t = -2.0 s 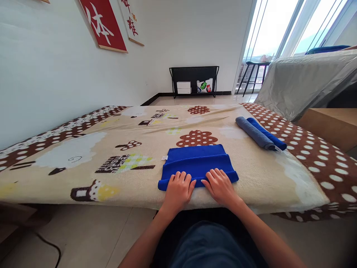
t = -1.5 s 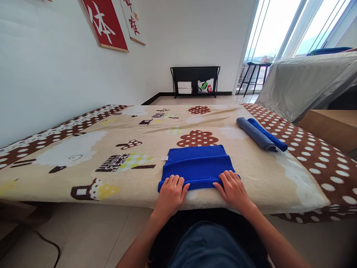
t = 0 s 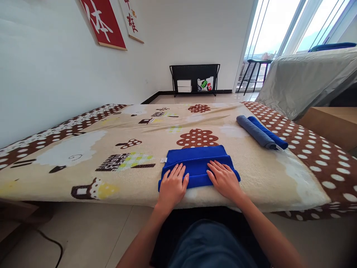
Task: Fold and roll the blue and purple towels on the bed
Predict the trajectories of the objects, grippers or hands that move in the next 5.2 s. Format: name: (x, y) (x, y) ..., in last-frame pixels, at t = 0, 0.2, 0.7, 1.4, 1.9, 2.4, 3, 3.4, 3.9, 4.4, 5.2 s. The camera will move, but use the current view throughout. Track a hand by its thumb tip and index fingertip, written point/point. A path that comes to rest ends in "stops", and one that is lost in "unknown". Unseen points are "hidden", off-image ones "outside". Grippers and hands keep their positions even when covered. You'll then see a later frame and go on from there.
left hand: (188, 176)/(188, 167) (175, 177)/(178, 172) (197, 173)/(199, 167) (185, 170)/(182, 163) (189, 167)/(186, 159) (193, 165)/(192, 156) (171, 186)/(178, 179) (163, 191)/(173, 182) (163, 184)/(171, 185) (196, 178)/(195, 169) (179, 170)/(176, 165)
right hand: (209, 172)/(207, 165) (219, 169)/(219, 162) (204, 169)/(202, 163) (215, 164)/(218, 162) (207, 163)/(209, 157) (204, 162)/(204, 155) (231, 180)/(221, 173) (235, 183)/(226, 173) (235, 179)/(231, 181) (209, 175)/(208, 168) (216, 164)/(221, 157)

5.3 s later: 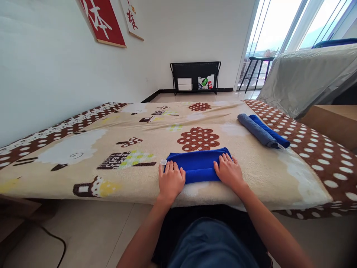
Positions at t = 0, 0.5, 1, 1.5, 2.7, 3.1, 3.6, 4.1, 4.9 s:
left hand: (181, 169)/(178, 163) (185, 162)/(179, 154) (192, 160)/(188, 152) (183, 160)/(180, 155) (168, 181)/(178, 180) (202, 169)/(201, 163) (184, 165)/(184, 166) (192, 166)/(191, 165) (175, 181)/(184, 171)
right hand: (215, 162)/(218, 156) (214, 158)/(217, 151) (206, 158)/(209, 150) (217, 157)/(219, 151) (232, 173)/(230, 178) (203, 172)/(199, 163) (214, 162)/(217, 161) (208, 163)/(209, 163) (226, 180)/(218, 169)

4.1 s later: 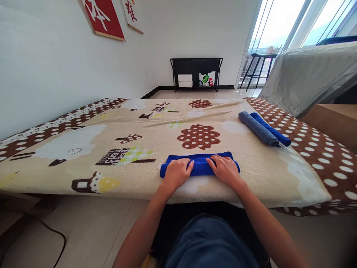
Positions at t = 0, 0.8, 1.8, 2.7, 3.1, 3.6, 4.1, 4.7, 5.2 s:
bright blue towel: (200, 165) (200, 164) (199, 155) (200, 152) (212, 148) (233, 134) (260, 129) (276, 113) (266, 119)
left hand: (193, 163)/(192, 162) (175, 177)/(184, 167) (196, 163)/(196, 148) (176, 156)/(177, 149) (181, 161)/(181, 156) (221, 184)/(218, 180) (225, 186)/(222, 165) (222, 187)/(223, 166) (221, 186)/(223, 167)
right hand: (208, 160)/(209, 161) (227, 177)/(219, 166) (207, 163)/(201, 149) (223, 156)/(220, 148) (239, 142)/(238, 136) (230, 106)/(229, 98) (263, 96)/(264, 88) (286, 75)/(298, 72) (275, 120)/(285, 118)

